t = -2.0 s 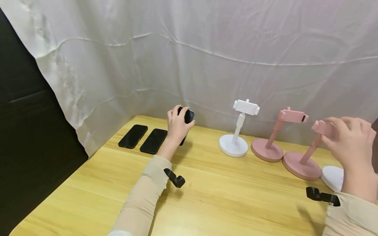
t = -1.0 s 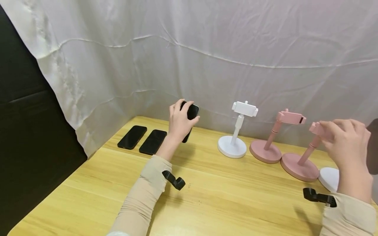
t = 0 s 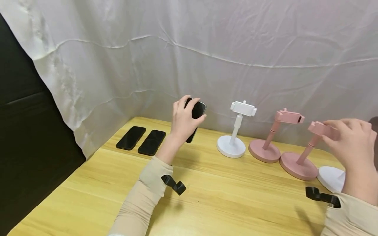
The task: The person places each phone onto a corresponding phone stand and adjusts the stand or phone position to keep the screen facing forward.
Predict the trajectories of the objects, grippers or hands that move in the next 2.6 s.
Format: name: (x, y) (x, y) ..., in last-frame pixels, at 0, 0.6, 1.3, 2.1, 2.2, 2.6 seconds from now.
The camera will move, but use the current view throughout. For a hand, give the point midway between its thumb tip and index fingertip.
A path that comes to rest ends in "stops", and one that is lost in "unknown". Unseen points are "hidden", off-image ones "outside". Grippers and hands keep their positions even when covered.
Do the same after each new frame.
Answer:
black phone with pale green edge: (194, 121) (201, 120) (215, 119) (231, 118) (233, 119) hidden
left hand: (203, 107) (211, 107) (227, 105) (244, 105) (246, 105) unknown
right hand: (327, 130) (332, 134) (337, 134) stops

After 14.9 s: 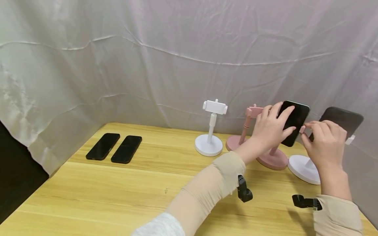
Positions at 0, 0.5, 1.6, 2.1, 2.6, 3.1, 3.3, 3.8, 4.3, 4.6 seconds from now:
left hand: (295, 117) (284, 125) (262, 136) (248, 133) (229, 124) (209, 121) (202, 122) (184, 117) (167, 116) unknown
right hand: (308, 127) (307, 127) (314, 128) (304, 115) (287, 112) (274, 110) (271, 111) (265, 112) (263, 114) unknown

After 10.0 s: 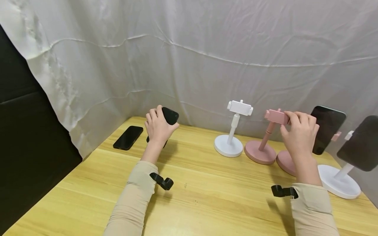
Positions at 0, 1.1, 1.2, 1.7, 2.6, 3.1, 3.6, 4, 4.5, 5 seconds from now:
black phone with dark edge: (162, 127) (175, 124) (177, 124) (186, 127) (200, 134) (208, 139) (216, 142) (222, 142) (232, 139) hidden
left hand: (171, 114) (185, 111) (187, 111) (195, 114) (210, 124) (219, 130) (227, 136) (235, 138) (245, 134) unknown

